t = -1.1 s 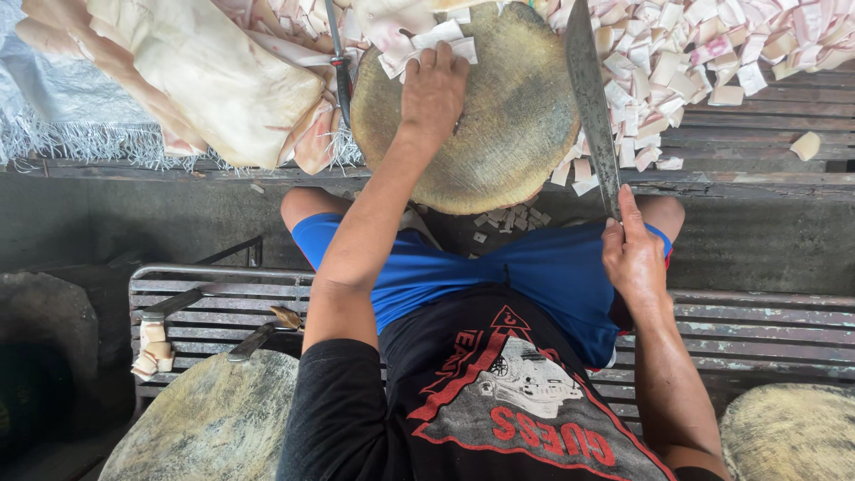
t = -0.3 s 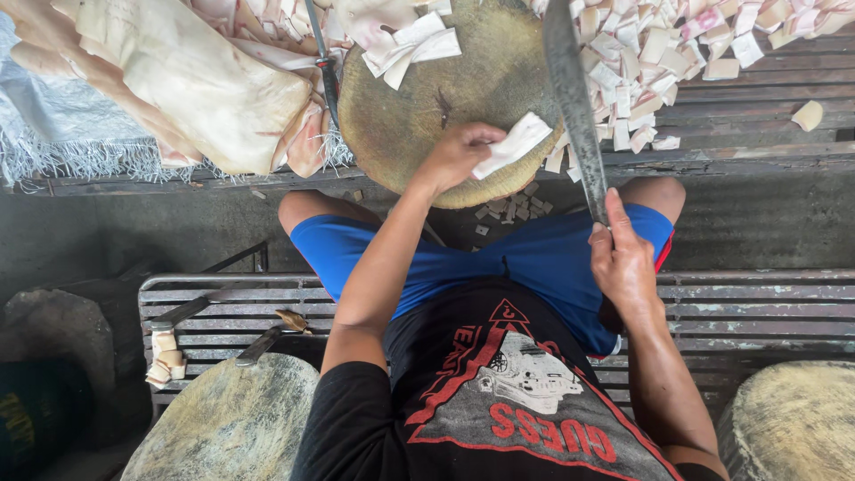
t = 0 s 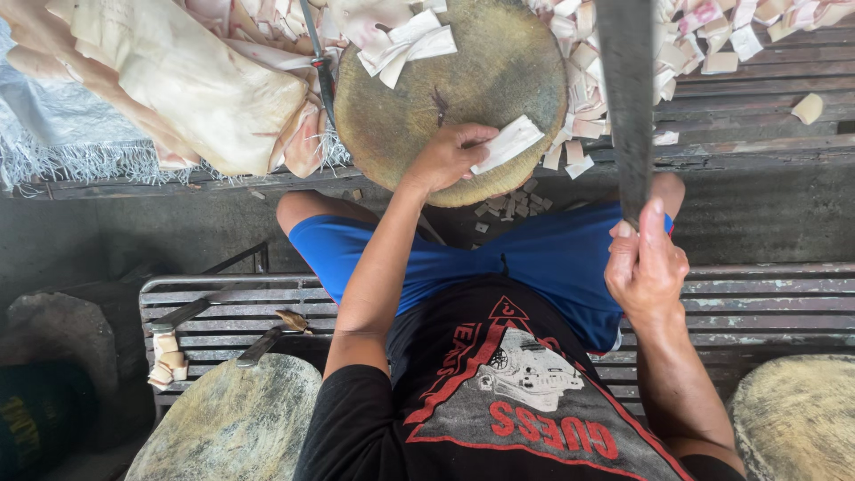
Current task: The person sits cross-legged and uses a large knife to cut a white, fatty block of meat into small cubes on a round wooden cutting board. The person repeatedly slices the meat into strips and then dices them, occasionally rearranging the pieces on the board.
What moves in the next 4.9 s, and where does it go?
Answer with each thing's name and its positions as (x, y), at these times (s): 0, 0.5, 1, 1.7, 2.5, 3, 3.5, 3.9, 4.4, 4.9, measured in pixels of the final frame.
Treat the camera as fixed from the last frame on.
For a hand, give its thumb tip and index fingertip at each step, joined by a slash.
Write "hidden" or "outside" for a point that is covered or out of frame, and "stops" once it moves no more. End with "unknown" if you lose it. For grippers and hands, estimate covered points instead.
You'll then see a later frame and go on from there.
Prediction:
large machete knife: (629, 107) (605, 101) (586, 103) (524, 130) (508, 172) (600, 99) (583, 102) (527, 145) (527, 148) (530, 127)
white pork fat strip: (506, 144) (500, 143) (491, 148) (481, 156) (502, 137) hidden hidden hidden hidden hidden
white pork fat strip: (423, 48) (423, 48) (423, 48) (423, 48) (423, 48) (458, 65) (506, 150) (497, 155) (485, 162) (480, 158)
left hand: (485, 151)/(495, 133) (478, 154)/(477, 132) (481, 161)/(467, 140) (480, 163)/(462, 154) (407, 97)/(395, 77) (448, 81)/(452, 69) (497, 150)/(502, 144) (485, 162)/(482, 141) (468, 169)/(465, 153) (477, 168)/(469, 154)
right hand: (624, 226)/(651, 197) (612, 231)/(635, 199) (598, 238)/(616, 205) (573, 246)/(575, 207) (581, 260)/(571, 220) (627, 213)/(638, 173) (614, 234)/(633, 197) (592, 252)/(587, 209) (584, 256)/(580, 211) (580, 246)/(583, 208)

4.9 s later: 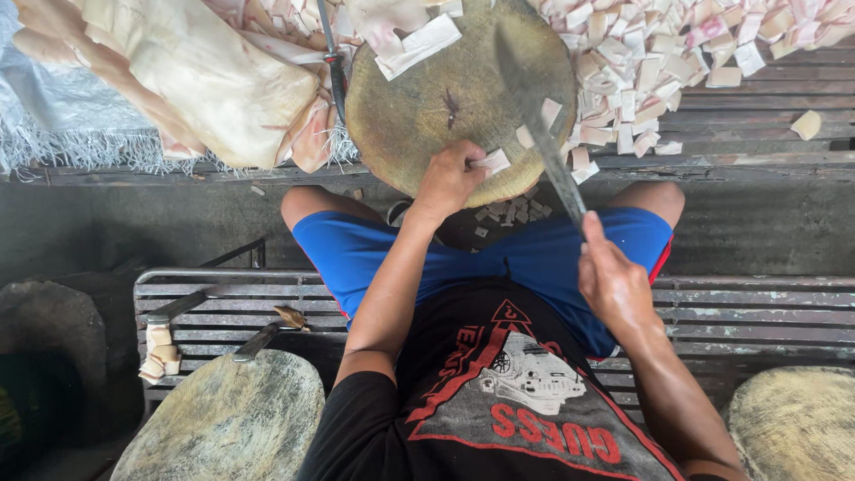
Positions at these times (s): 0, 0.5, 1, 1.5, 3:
large machete knife: (542, 134) (537, 139) (611, 105) (588, 109) (547, 141)
white pork fat strip: (419, 47) (419, 47) (433, 52) (524, 153) (494, 170)
left hand: (486, 173)/(478, 158) (414, 143)/(406, 136) (443, 80)/(427, 38) (525, 169)/(517, 140) (486, 189)/(483, 163)
right hand: (586, 253)/(592, 215) (582, 268)/(587, 228) (629, 221)/(641, 185) (615, 231)/(631, 194) (588, 257)/(589, 218)

